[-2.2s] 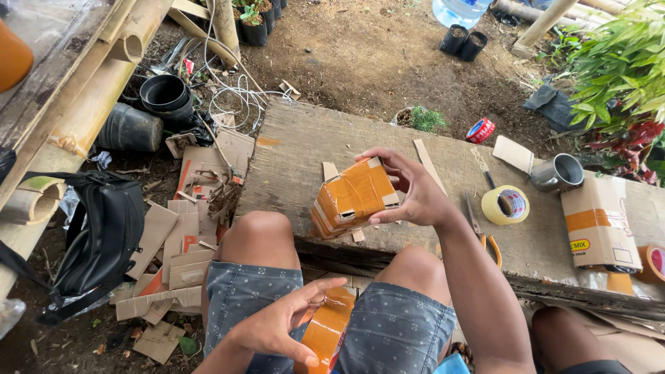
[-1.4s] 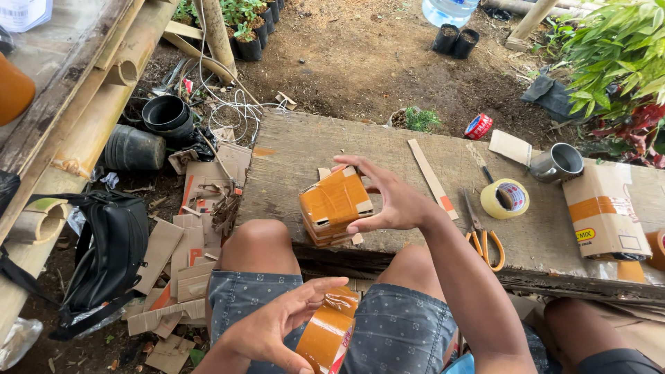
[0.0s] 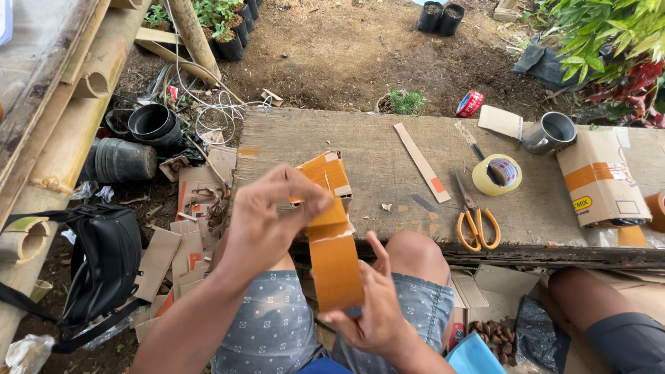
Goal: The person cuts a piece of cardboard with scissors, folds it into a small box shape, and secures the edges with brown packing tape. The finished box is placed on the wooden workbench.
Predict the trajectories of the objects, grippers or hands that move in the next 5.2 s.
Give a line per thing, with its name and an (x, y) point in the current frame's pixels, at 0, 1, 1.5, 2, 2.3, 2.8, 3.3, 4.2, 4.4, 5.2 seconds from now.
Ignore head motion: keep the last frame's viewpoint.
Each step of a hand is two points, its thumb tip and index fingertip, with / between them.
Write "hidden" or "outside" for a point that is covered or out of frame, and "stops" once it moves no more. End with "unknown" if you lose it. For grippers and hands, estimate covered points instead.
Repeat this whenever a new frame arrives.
small cardboard box wrapped in brown tape: (325, 179) (325, 179) (325, 179) (325, 179) (325, 179) (325, 179) (315, 195) (318, 207) (317, 209) (311, 197)
roll of brown packing tape: (337, 270) (357, 244) (348, 249) (347, 246) (348, 247) (348, 249) (352, 249) (350, 254) (348, 255) (344, 252)
left hand: (321, 195)/(319, 191) (329, 130)/(325, 134) (334, 130)/(329, 132) (333, 129)/(330, 131) (333, 130)/(330, 133) (335, 135)/(332, 136) (330, 153)/(334, 165) (320, 203)/(329, 149) (322, 218)/(335, 156) (322, 231)/(346, 189)
right hand: (325, 310)/(332, 273) (364, 250)/(361, 249) (354, 260)/(354, 255) (357, 256)/(358, 251) (358, 256)/(358, 251) (359, 257)/(359, 252) (360, 256)/(359, 250) (359, 254)/(355, 248) (358, 258)/(353, 250) (358, 239)/(351, 250)

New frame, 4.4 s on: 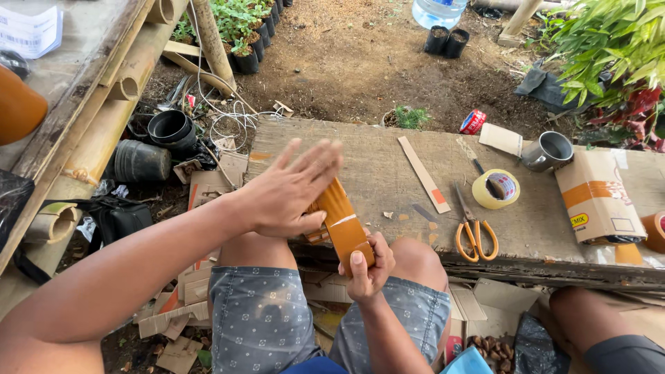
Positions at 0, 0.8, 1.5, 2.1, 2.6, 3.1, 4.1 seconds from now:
small cardboard box wrapped in brown tape: (322, 199) (317, 188) (317, 179) (317, 181) (321, 185) stops
roll of brown packing tape: (350, 243) (346, 244) (339, 231) (339, 231) (339, 231) (339, 231) (295, 234)
left hand: (326, 212)/(340, 154) (326, 226)/(350, 186) (323, 221)/(353, 188) (321, 207)/(314, 159) (307, 179)/(319, 162) (324, 267)/(308, 222) (336, 279)/(325, 225)
right hand: (359, 251)/(355, 245) (360, 237)/(353, 248) (383, 164)/(354, 148) (338, 187)/(311, 141) (320, 211)/(329, 151) (359, 199)/(363, 133) (367, 229)/(344, 214)

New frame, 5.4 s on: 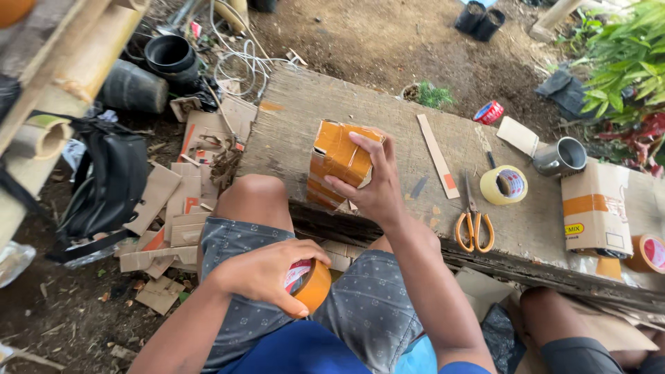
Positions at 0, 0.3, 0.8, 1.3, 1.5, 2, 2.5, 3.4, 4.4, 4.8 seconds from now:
small cardboard box wrapped in brown tape: (341, 161) (342, 173) (340, 166) (345, 166) (351, 170) (363, 184) (352, 187) (346, 158) (321, 164) (326, 156)
roll of brown packing tape: (306, 285) (287, 294) (286, 239) (297, 261) (299, 244) (332, 234) (315, 228) (275, 236) (275, 261) (293, 221)
left hand: (301, 317)/(328, 262) (280, 321)/(298, 264) (284, 240)/(310, 207) (309, 277)/(310, 178) (313, 264)/(315, 162) (319, 278)/(333, 176) (309, 260)/(330, 174) (261, 236)/(312, 199) (267, 278)/(303, 221) (289, 217)/(273, 166)
right hand: (329, 182)/(353, 136) (339, 199)/(355, 148) (331, 190)/(360, 141) (330, 181)/(375, 146) (340, 192)/(378, 155) (350, 215)/(395, 167) (336, 208)/(349, 153) (333, 166)/(344, 127) (301, 185)/(305, 120) (290, 278)/(306, 245)

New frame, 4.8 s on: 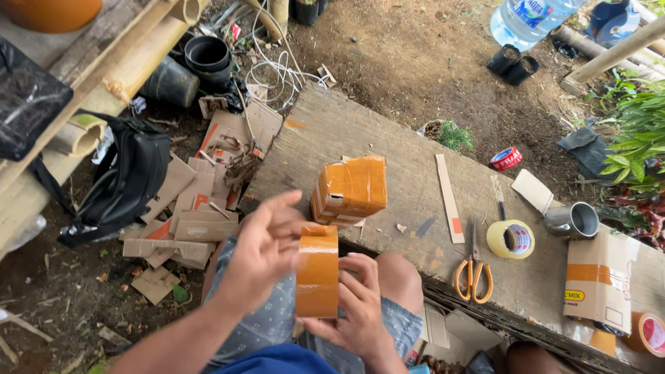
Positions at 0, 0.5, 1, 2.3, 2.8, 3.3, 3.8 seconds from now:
small cardboard box wrapped in brown tape: (350, 190) (350, 190) (350, 190) (354, 187) (362, 184) (373, 188) (375, 188)
roll of brown packing tape: (317, 273) (349, 258) (352, 246) (352, 243) (376, 241) (386, 246) (389, 247)
left hand: (307, 254)/(297, 194) (350, 151)/(333, 108) (350, 139)/(338, 108) (340, 159)/(335, 141) (322, 199)/(337, 162) (354, 227)/(389, 177) (353, 224)/(393, 176)
right hand: (298, 314)/(319, 283) (348, 261)/(341, 255) (358, 249)/(350, 236) (355, 245)/(351, 241) (389, 233)/(377, 237) (400, 238)/(390, 253) (397, 238)/(386, 252)

